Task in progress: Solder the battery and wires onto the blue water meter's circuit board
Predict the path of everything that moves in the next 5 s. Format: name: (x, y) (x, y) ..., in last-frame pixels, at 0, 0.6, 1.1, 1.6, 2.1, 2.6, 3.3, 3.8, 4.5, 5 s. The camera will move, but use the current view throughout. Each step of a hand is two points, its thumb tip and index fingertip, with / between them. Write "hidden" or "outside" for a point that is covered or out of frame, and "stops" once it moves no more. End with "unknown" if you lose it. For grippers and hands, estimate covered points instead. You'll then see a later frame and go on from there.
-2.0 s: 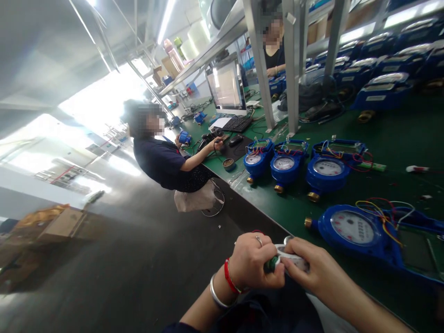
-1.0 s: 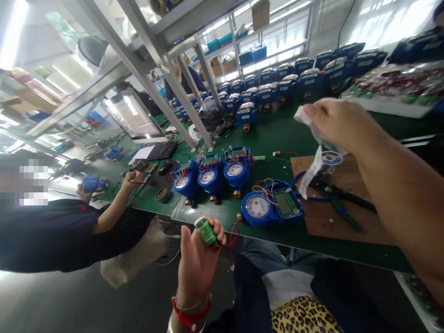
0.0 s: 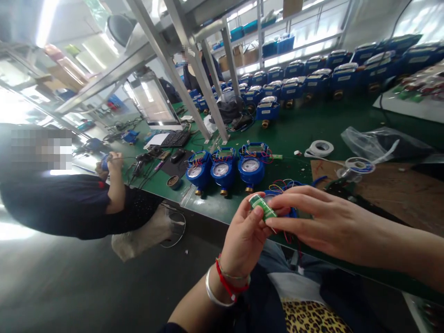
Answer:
green battery with red and black wires: (263, 208) (302, 190) (307, 175) (341, 176) (312, 187) (301, 191) (301, 189) (302, 192) (292, 178) (299, 182)
blue water meter with open circuit board: (284, 192) (284, 192) (284, 192) (295, 212) (294, 211) (293, 213) (292, 213) (292, 213) (287, 200) (290, 204)
left hand: (263, 207)/(264, 196) (284, 215)/(290, 205) (271, 210)/(260, 190) (289, 233)/(269, 196) (292, 233)/(271, 197) (293, 235)/(270, 197) (292, 233)/(269, 195) (293, 234)/(269, 195) (287, 219)/(264, 185) (287, 222)/(265, 188)
right hand: (293, 228)/(266, 222) (315, 183)/(308, 162) (318, 171)/(314, 158) (356, 172)/(355, 152) (325, 195)/(320, 180) (315, 196)/(300, 190) (305, 191)/(297, 189) (307, 195)/(297, 194) (293, 180)/(292, 181) (308, 174)/(300, 178)

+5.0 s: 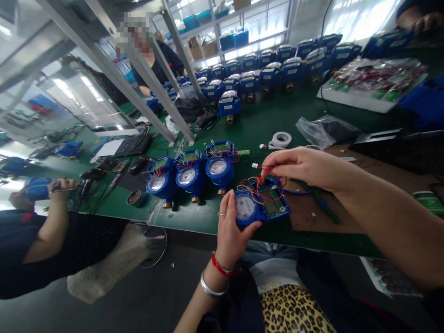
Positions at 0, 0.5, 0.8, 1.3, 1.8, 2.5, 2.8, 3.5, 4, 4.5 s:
blue water meter with open circuit board: (259, 203) (271, 200) stops
green and black wire stripper: (308, 175) (308, 175) (308, 175) (308, 175) (338, 181) (318, 213) (322, 209) (343, 223) (373, 215) (380, 226)
left hand: (258, 221)/(233, 191) (269, 218)/(261, 181) (295, 202)/(296, 197) (278, 200)/(278, 202) (284, 199)/(286, 199) (304, 218)/(311, 227) (303, 217)/(311, 221) (298, 210)/(292, 217) (299, 210)/(296, 219) (304, 212)/(302, 221)
right hand: (268, 173)/(261, 178) (274, 194)/(270, 199) (304, 193)/(294, 192) (324, 211)/(334, 187) (380, 211)/(339, 199) (314, 245)/(298, 211) (308, 231)/(304, 225) (351, 263)/(311, 248) (341, 250)/(307, 228) (339, 256)/(315, 244)

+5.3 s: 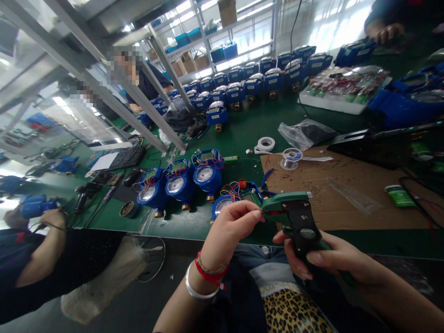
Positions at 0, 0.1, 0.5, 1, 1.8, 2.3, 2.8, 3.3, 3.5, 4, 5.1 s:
blue water meter with open circuit board: (237, 202) (237, 202) (237, 202) (237, 202) (237, 202) (237, 202) (237, 202) (256, 211) (261, 210) (253, 211) (249, 198)
green and black wire stripper: (300, 223) (299, 223) (301, 226) (329, 196) (306, 201) stops
left hand: (264, 212)/(262, 221) (263, 211)/(261, 221) (263, 210)/(262, 220) (253, 201)/(256, 207) (231, 208)/(236, 216) (224, 205)/(229, 210) (231, 192)/(236, 197) (251, 171)/(255, 176) (266, 158)/(270, 164) (288, 141)/(282, 142) (288, 150)/(283, 155)
right hand: (310, 258)/(277, 241) (309, 258)/(278, 244) (301, 259)/(283, 254) (316, 219)/(308, 206) (245, 168)/(246, 161) (266, 137)/(268, 136) (307, 119)/(301, 126) (292, 150)/(291, 156) (292, 151)/(292, 157) (290, 153)/(288, 157) (289, 156)/(287, 153)

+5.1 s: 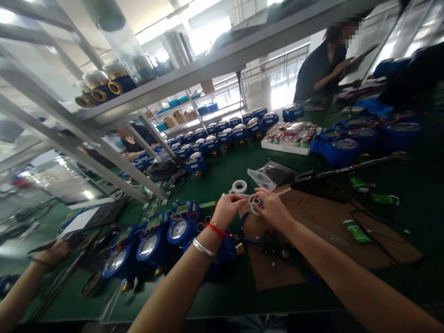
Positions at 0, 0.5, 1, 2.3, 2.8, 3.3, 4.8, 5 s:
black soldering iron: (336, 171) (336, 171) (336, 171) (336, 171) (336, 172) (336, 177) (288, 216) (289, 216)
left hand: (248, 200)/(247, 204) (252, 205)/(250, 209) (243, 204)/(242, 209) (235, 213)/(232, 216) stops
right hand: (254, 203)/(253, 199) (254, 201)/(251, 200) (259, 201)/(257, 204) (312, 186)/(311, 183) (333, 170)/(334, 171) (346, 175)/(352, 173) (264, 217)/(270, 211) (264, 217)/(270, 211)

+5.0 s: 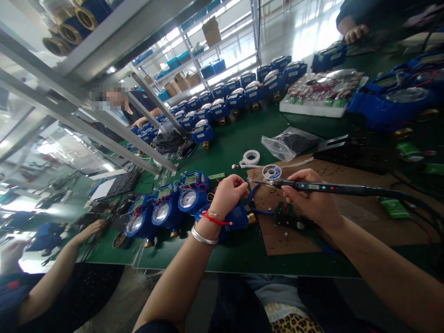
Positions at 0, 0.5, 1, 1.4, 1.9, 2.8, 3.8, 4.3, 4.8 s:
black soldering iron: (323, 188) (328, 185) (328, 183) (326, 184) (320, 188) (318, 188) (383, 167) outside (351, 147)
left hand: (249, 184)/(247, 187) (249, 184)/(247, 186) (248, 180)/(249, 183) (251, 186)/(250, 189) (250, 186)/(249, 189) (251, 186)/(248, 189) (248, 181)/(245, 184) (232, 176)/(235, 170) (199, 193)/(204, 186)
right hand: (282, 189)/(290, 182) (292, 184)/(300, 178) (294, 181)/(302, 175) (292, 183)/(298, 178) (287, 189)/(293, 181) (285, 190)/(291, 182) (344, 160)/(355, 154) (415, 124)/(409, 142) (345, 160)/(337, 164)

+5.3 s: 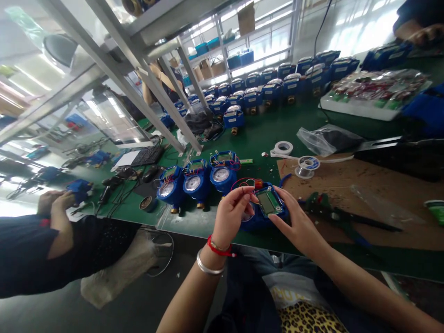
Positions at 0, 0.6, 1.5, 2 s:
left hand: (251, 194)/(255, 189) (252, 204)/(257, 198) (265, 214)/(267, 212) (261, 213)/(263, 215)
right hand: (269, 214)/(274, 188) (271, 218)/(276, 191) (274, 210)/(275, 213) (279, 212)/(271, 205)

